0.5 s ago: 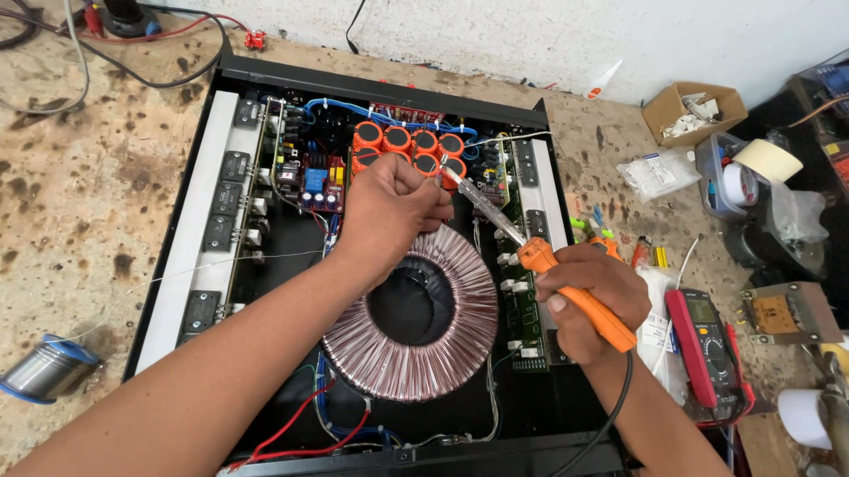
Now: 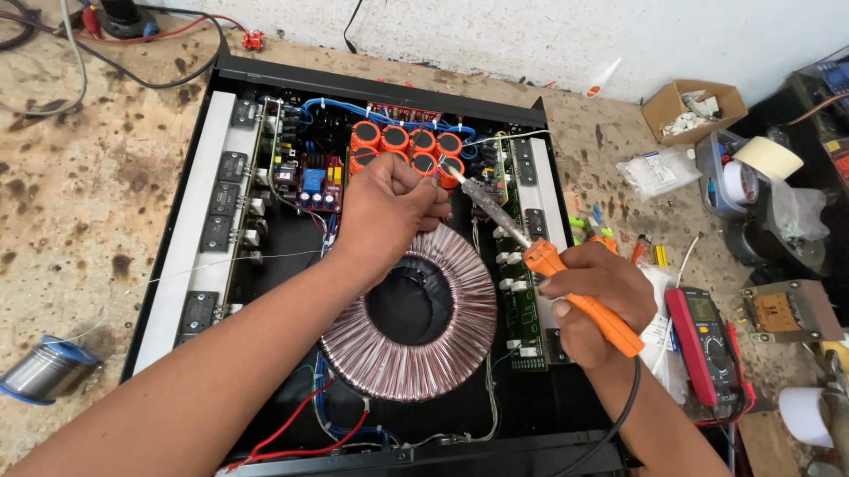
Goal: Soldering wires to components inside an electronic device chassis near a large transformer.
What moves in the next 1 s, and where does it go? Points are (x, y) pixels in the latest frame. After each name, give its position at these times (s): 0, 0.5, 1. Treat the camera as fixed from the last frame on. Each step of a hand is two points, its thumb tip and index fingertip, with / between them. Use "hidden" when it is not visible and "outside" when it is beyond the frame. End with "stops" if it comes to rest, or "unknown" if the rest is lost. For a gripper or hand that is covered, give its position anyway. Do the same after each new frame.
orange-handled soldering iron: (547, 262) (559, 241) (496, 152)
right hand: (559, 298)/(547, 291) (565, 279)/(549, 265) (453, 210)/(478, 164)

